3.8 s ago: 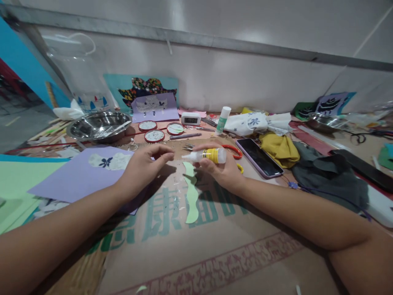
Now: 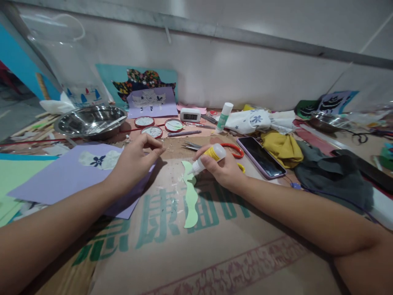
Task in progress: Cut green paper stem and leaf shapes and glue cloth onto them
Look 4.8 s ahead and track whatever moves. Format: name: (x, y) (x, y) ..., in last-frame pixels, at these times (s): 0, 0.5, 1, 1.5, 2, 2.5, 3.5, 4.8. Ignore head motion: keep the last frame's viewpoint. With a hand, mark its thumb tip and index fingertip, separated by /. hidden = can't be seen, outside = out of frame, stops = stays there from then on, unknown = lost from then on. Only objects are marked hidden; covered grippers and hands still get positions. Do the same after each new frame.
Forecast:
left hand: (163, 147)/(160, 148) (179, 166)/(179, 154) (188, 191)/(187, 166) (187, 193)/(187, 165) (187, 192)/(188, 165) stops
right hand: (199, 157)/(197, 161) (196, 156)/(198, 151) (198, 151)/(197, 158) (191, 157)/(195, 163) (190, 160)/(194, 154) (195, 156)/(197, 162) (190, 160)/(200, 168) (197, 153)/(204, 147)

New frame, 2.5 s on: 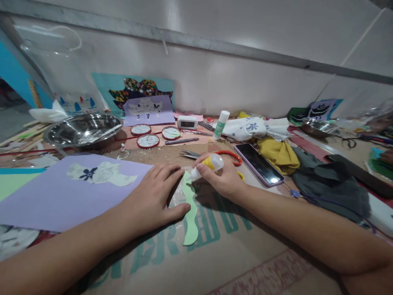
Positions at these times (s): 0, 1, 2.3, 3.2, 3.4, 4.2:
right hand: (194, 166)/(196, 172) (189, 170)/(199, 179) (196, 164)/(203, 157) (187, 177)/(195, 172) (186, 178)/(191, 175) (189, 171)/(198, 178)

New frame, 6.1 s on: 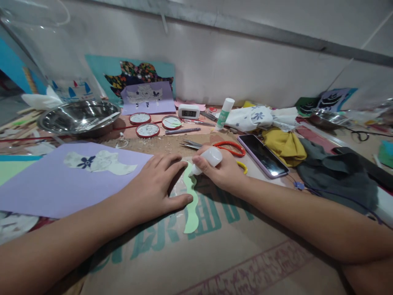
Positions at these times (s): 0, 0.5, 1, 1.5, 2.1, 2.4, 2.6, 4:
right hand: (191, 159)/(198, 167) (190, 159)/(199, 168) (189, 159)/(199, 166) (188, 159)/(199, 166) (203, 153)/(200, 157) (191, 169)/(190, 155) (192, 166)/(196, 150) (190, 154)/(199, 162)

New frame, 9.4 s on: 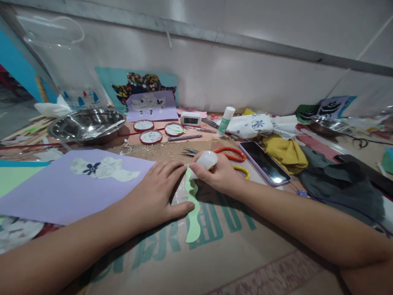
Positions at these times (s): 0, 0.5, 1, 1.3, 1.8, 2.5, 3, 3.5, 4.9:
right hand: (187, 165)/(194, 170) (191, 161)/(199, 168) (188, 168)/(193, 170) (188, 170)/(193, 172) (187, 173)/(192, 174) (186, 168)/(198, 176) (187, 174)/(197, 178) (187, 174)/(196, 177) (189, 170)/(199, 175)

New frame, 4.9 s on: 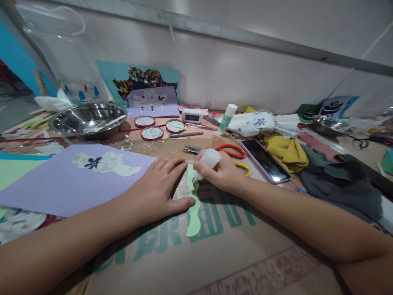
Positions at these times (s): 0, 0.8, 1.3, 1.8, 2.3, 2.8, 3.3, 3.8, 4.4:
white glue bottle with yellow label: (208, 162) (206, 162) (209, 159) (208, 158) (208, 159) (208, 155) (210, 154) (207, 164) (208, 165)
right hand: (191, 166)/(200, 172) (190, 165)/(202, 172) (193, 161)/(204, 169) (193, 160)/(205, 168) (192, 160)/(204, 168) (193, 157)/(204, 165) (193, 155)/(205, 164) (191, 167)/(201, 173) (191, 170)/(199, 174)

